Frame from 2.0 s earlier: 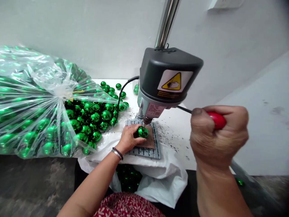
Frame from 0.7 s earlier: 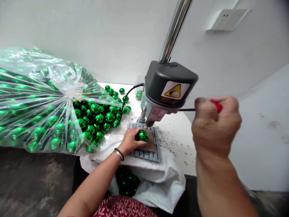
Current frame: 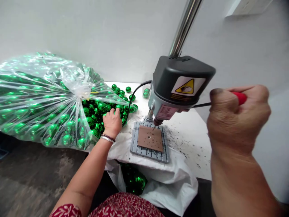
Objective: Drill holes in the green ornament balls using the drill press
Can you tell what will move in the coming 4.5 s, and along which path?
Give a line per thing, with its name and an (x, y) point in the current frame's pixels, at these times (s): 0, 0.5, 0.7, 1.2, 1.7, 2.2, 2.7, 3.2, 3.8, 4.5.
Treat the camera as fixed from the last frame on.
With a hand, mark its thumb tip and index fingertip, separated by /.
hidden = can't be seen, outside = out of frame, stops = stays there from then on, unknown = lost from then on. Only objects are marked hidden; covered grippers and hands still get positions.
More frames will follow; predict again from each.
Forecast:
drill press lever with red knob: (238, 98) (238, 100) (238, 102) (237, 102) (238, 103) (233, 120) (226, 129) (209, 143) (236, 104) (235, 107)
shiny green ornament ball: hidden (130, 121) (142, 132) (146, 131) (150, 134) (151, 134) (151, 134) (151, 135) (148, 151) hidden
left hand: (118, 119)/(119, 110) (133, 124)/(127, 117) (144, 135)/(141, 124) (149, 133)/(146, 126) (151, 140)/(151, 128) (152, 141)/(152, 128) (152, 141)/(151, 128) (153, 142)/(151, 128) (147, 156)/(149, 138) (109, 106)/(100, 101)
right hand: (214, 89)/(220, 94) (214, 90)/(222, 96) (211, 92)/(222, 98) (215, 92)/(223, 98) (215, 93)/(223, 100) (215, 109)/(218, 112) (208, 121)/(212, 123) (198, 133)/(199, 135) (214, 95)/(220, 100) (211, 98)/(217, 102)

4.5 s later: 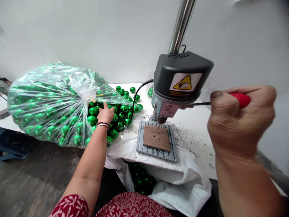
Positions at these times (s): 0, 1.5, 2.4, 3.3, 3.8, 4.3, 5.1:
drill press lever with red knob: (240, 100) (242, 103) (241, 103) (240, 104) (237, 102) (239, 103) (236, 121)
shiny green ornament ball: hidden (135, 120) (148, 129) (157, 132) (153, 129) (156, 133) (157, 133)
left hand: (113, 107)/(105, 103) (134, 114)/(132, 113) (153, 131)/(146, 124) (160, 140)/(156, 127) (158, 131)/(152, 127) (160, 138)/(156, 127) (161, 140)/(156, 128)
right hand: (214, 92)/(221, 95) (219, 95)/(223, 96) (217, 93)/(225, 98) (220, 95)/(228, 98) (222, 91)/(222, 97) (222, 92)/(225, 98) (218, 114)/(220, 118)

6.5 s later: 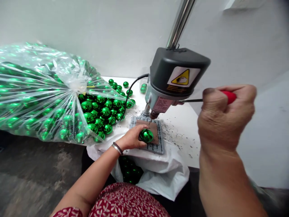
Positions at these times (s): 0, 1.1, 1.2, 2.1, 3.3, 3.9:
drill press lever with red knob: (228, 97) (225, 103) (225, 103) (225, 103) (228, 68) (228, 72)
shiny green ornament ball: hidden (129, 115) (130, 116) (144, 125) (143, 125) (147, 127)
left hand: (144, 145)/(149, 129) (128, 115)/(129, 109) (130, 115)/(130, 112) (148, 128)/(146, 122) (146, 128)/(144, 123) (151, 134)/(148, 121)
right hand: (210, 89)/(216, 91) (207, 95)/(212, 97) (207, 96)/(213, 97) (209, 94)/(215, 98) (222, 62)/(230, 70) (212, 65)/(226, 75)

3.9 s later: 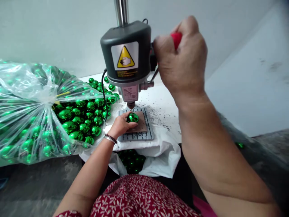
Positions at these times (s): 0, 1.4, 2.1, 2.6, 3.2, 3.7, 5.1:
drill press lever with red knob: (175, 40) (174, 106) (181, 60) (181, 62) (180, 64) stops
shiny green ornament ball: (133, 119) (135, 119) (131, 119) (131, 156) hidden hidden hidden
shiny green ornament ball: hidden hidden hidden hidden hidden (90, 107) (130, 118)
left hand: (137, 124)/(133, 112) (138, 125)/(136, 117) (136, 126)/(134, 117) (103, 117)/(107, 112) (111, 120)/(110, 114) (104, 107)/(100, 100) (133, 123)/(130, 112)
right hand: (159, 38)/(174, 44) (160, 102)/(164, 103) (161, 62)/(166, 68) unknown

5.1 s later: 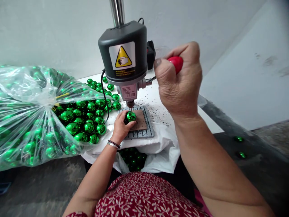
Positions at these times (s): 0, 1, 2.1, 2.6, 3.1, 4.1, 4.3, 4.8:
drill press lever with red knob: (175, 64) (176, 80) (168, 106) (172, 82) (176, 52) stops
shiny green ornament ball: (131, 117) (128, 118) (127, 120) (121, 138) (123, 161) hidden hidden hidden
shiny green ornament ball: hidden hidden hidden hidden hidden (103, 108) (116, 114) (127, 116)
left hand: (134, 121)/(129, 111) (136, 122)/(134, 115) (137, 123)/(133, 116) (130, 134)/(130, 124) (109, 111)/(106, 113) (107, 111)/(104, 106) (117, 113)/(115, 109) (129, 117)/(125, 110)
right hand: (160, 57)/(163, 63) (160, 74)/(164, 78) (158, 99)/(162, 100) unknown

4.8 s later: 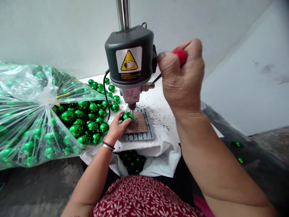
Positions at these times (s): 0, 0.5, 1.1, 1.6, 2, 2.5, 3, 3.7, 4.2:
drill press lever with red knob: (179, 58) (179, 57) (181, 84) (176, 100) (171, 109) (181, 68) (181, 65) (180, 67) (180, 70)
shiny green ornament ball: (128, 118) (132, 120) (134, 120) (134, 120) (134, 120) (133, 120) (134, 145) hidden hidden
shiny green ornament ball: hidden hidden hidden hidden hidden hidden hidden (118, 122) (127, 117)
left hand: (130, 119)/(125, 112) (135, 124)/(131, 115) (136, 126)/(133, 115) (136, 126)/(133, 115) (137, 126)/(133, 115) (137, 125)/(133, 117) (113, 131)/(115, 122) (119, 124)/(119, 117) (130, 118)/(128, 115)
right hand: (160, 52)/(172, 59) (159, 53)/(174, 59) (165, 79)/(170, 82) (162, 96)/(165, 98) (160, 105)/(162, 103) (164, 66)/(168, 72) (163, 63)/(168, 66) (163, 64)/(168, 66) (162, 65)/(169, 69)

